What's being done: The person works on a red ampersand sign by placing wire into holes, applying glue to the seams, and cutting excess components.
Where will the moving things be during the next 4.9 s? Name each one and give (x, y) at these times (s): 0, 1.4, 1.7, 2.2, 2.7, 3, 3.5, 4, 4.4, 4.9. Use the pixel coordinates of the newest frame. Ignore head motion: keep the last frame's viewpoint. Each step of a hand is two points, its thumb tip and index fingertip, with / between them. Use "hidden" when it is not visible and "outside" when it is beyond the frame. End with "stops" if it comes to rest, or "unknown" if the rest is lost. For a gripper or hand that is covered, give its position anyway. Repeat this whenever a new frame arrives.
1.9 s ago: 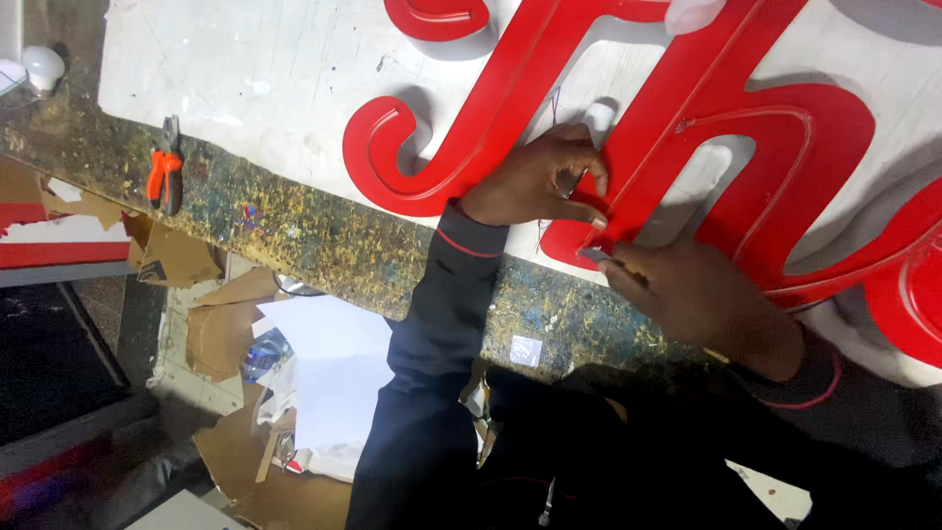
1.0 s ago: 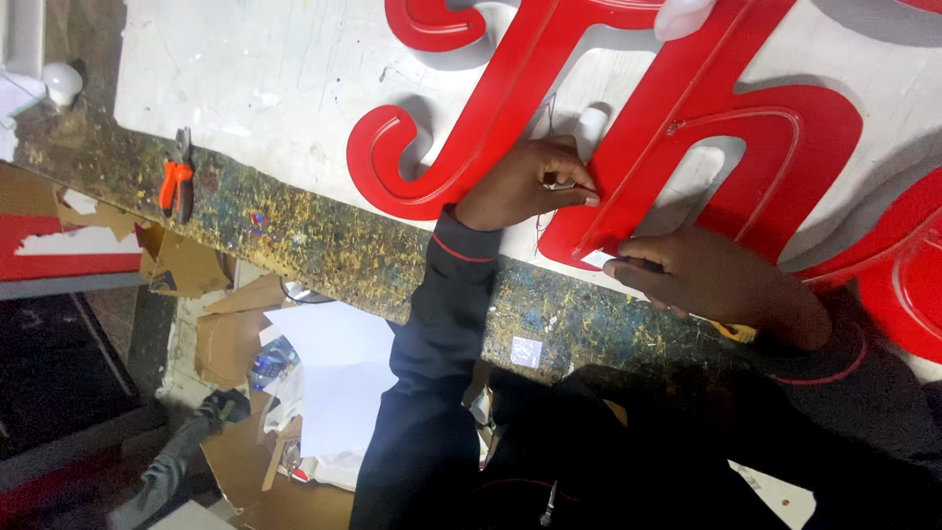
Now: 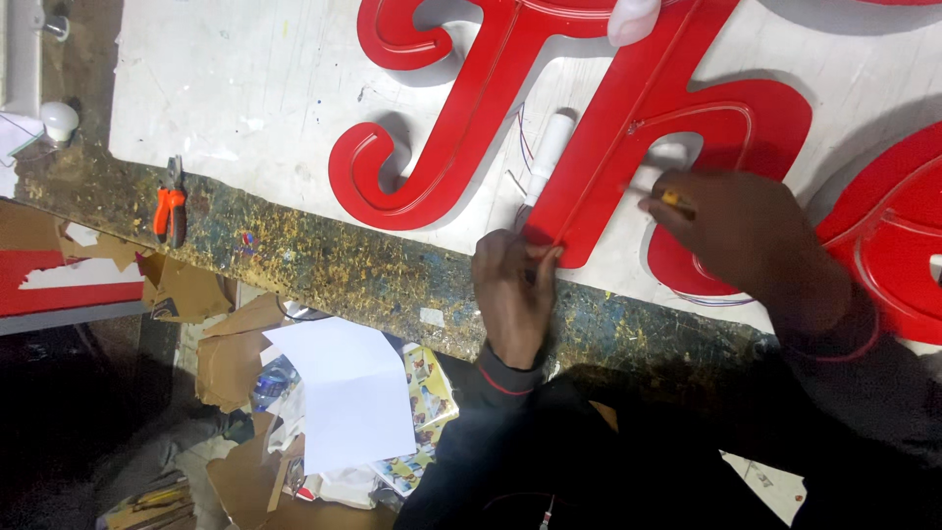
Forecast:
yellow utility knife: (673, 199) (715, 130) (713, 126) (718, 125) (708, 131) (704, 134) (706, 135) (707, 132) (687, 146) (694, 147)
left hand: (558, 248)/(544, 258) (642, 126)/(628, 129) (644, 131)/(646, 114) (568, 94)/(576, 110) (642, 132)/(637, 117) (640, 131)/(629, 130) (640, 134)/(637, 121) (640, 135)/(635, 135) (654, 144)/(627, 139) (639, 136)/(636, 95)
right hand: (644, 210)/(648, 204) (694, 138)/(720, 132) (693, 135)/(717, 131) (700, 131)/(721, 128) (687, 131)/(714, 125) (687, 131)/(711, 123) (687, 132)/(710, 121) (681, 131)/(719, 110) (678, 151)/(696, 116) (679, 166)/(694, 119)

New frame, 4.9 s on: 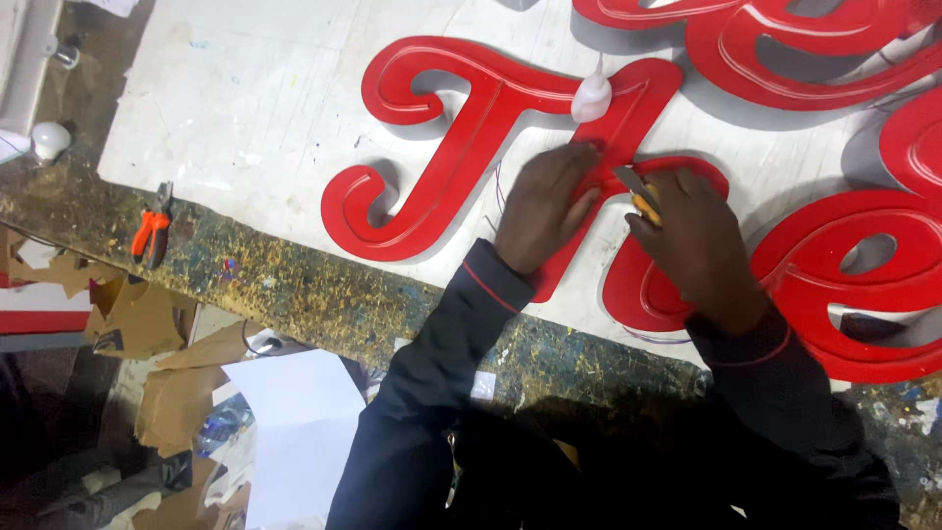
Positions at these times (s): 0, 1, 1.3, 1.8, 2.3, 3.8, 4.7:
left hand: (600, 191)/(598, 159) (591, 204)/(587, 199) (576, 270)/(573, 241) (538, 284)/(522, 282) (536, 292)/(524, 299) (582, 247)/(579, 245) (606, 265)/(601, 248)
right hand: (633, 219)/(644, 183) (639, 214)/(659, 182) (653, 205)/(657, 165) (642, 226)/(633, 183) (643, 219)/(636, 173) (639, 218)/(639, 175) (642, 210)/(640, 174)

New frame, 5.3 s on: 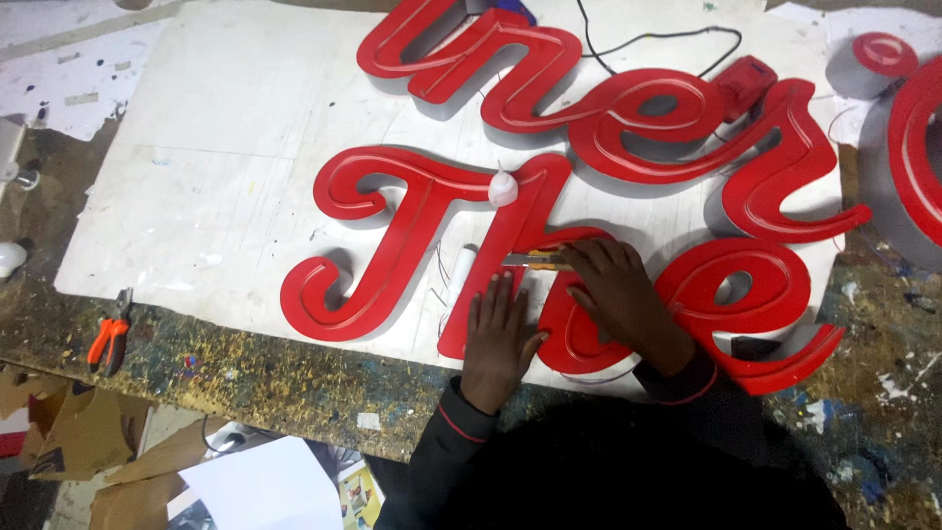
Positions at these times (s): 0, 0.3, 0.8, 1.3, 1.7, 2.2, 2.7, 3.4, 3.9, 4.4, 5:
yellow utility knife: (552, 261) (553, 261) (569, 247) stops
red ampersand sign: (924, 155) (924, 155) (924, 155) (924, 155) outside outside outside (671, 346) (563, 391) (542, 392) (498, 418)
red "The" lettering sign: (523, 250) (523, 250) (523, 250) (523, 250) (523, 250) (523, 250) (523, 250) (523, 250) (494, 222) (514, 198) (515, 213)
left hand: (550, 331)/(526, 291) (571, 368)/(559, 310) (595, 378)/(568, 324) (612, 385)/(607, 329) (614, 384)/(612, 327) (619, 390)/(610, 330) (619, 392)/(616, 335) (474, 371)/(500, 342) (443, 382)/(426, 347) (401, 388)/(395, 356) (322, 387)/(337, 347)
right hand: (567, 286)/(556, 249) (569, 289)/(563, 248) (595, 296)/(608, 242) (868, 215)/(895, 219) outside outside outside (694, 376)/(653, 305) (597, 417)/(547, 369) (560, 419)/(516, 383) (529, 439)/(475, 418)

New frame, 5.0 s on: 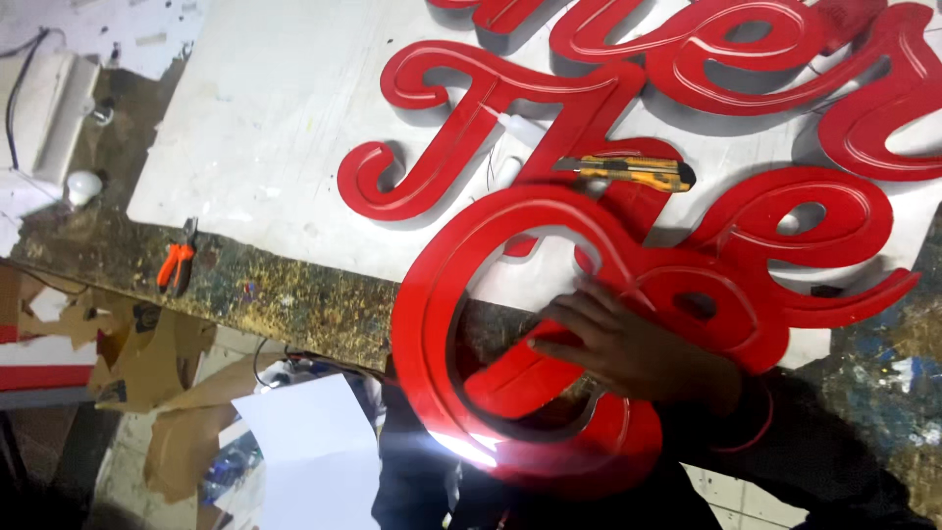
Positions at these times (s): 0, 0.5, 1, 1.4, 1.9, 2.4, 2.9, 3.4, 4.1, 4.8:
red ampersand sign: (567, 339) (553, 342) (603, 332) (587, 334) (590, 331) (594, 330) (602, 325) (589, 319) (637, 260) (657, 211)
red "iner" lettering sign: (699, 52) (699, 52) (699, 52) (699, 52) (699, 52) (699, 52) (699, 52) (699, 52) (699, 52) (703, 25)
left hand: (383, 308)/(395, 275) (391, 284)/(399, 255) (480, 312)/(444, 253) (450, 254)/(457, 249) (473, 244)/(482, 214) (471, 236)/(480, 209) (463, 209)/(483, 194) (426, 236)/(469, 235) (524, 190)/(523, 161) (636, 49)/(640, 37)
right hand: (589, 372)/(536, 345) (575, 369)/(523, 351) (730, 296)/(736, 250) (792, 268)/(761, 247) (781, 336)/(782, 278) (764, 324)/(764, 282) (770, 309)/(780, 266) (764, 332)/(781, 257) (829, 109)/(816, 78) (719, 118)/(722, 58)

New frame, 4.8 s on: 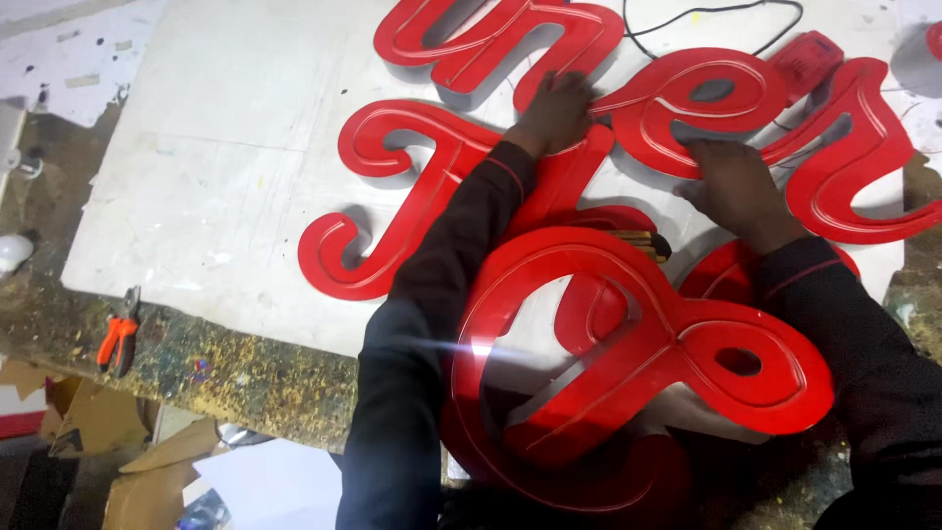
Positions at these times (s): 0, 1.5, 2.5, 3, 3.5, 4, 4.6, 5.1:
red ampersand sign: (618, 368) (618, 368) (618, 368) (615, 367) (631, 346) (650, 326) (593, 421) (562, 495)
red "iner" lettering sign: (655, 103) (574, 34) (460, 58) (460, 58) (460, 58) (460, 58) hidden hidden
red "The" lettering sign: (552, 191) (552, 191) (552, 191) (552, 191) (552, 191) (572, 159) (572, 177) (560, 240)
left hand: (592, 117)/(596, 102) (441, 65)/(469, 24) (467, 206)/(466, 181) (444, 322)/(446, 297) (460, 319)/(471, 311) (479, 301)/(488, 275) (433, 390)/(431, 369) (404, 442)/(414, 420)
right hand: (675, 194)/(675, 135) (582, 125)/(585, 59) (627, 210)/(609, 175) (800, 361)/(813, 304) (826, 341)/(837, 306) (856, 301)/(858, 272) (782, 372)/(783, 346) (725, 401)/(717, 354)

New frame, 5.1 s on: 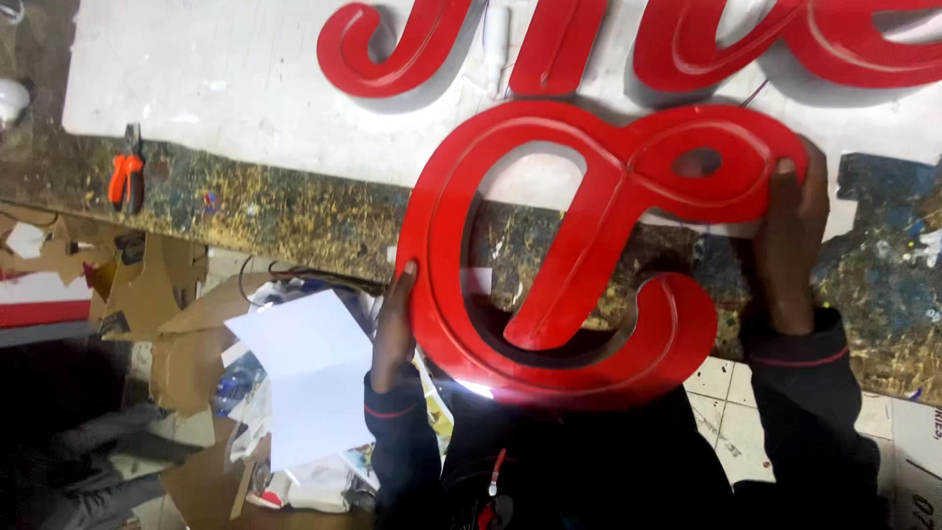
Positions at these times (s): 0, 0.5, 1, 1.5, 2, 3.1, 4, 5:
red ampersand sign: (581, 243) (603, 234) (609, 225) (587, 218) (520, 214) (544, 155) (533, 165) (522, 162)
left hand: (410, 264)/(423, 256) (436, 243)/(421, 220) (593, 290)/(578, 273) (564, 279)/(548, 287) (494, 272)/(485, 258) (564, 172)/(566, 167) (565, 171)/(570, 170) (564, 166)/(557, 172)
right hand: (788, 165)/(779, 133) (793, 153)/(785, 136) (777, 138)/(785, 120) (644, 155)/(632, 162) (589, 158)/(583, 163) (600, 169)/(584, 162) (614, 179)/(587, 167) (598, 164)/(585, 158)

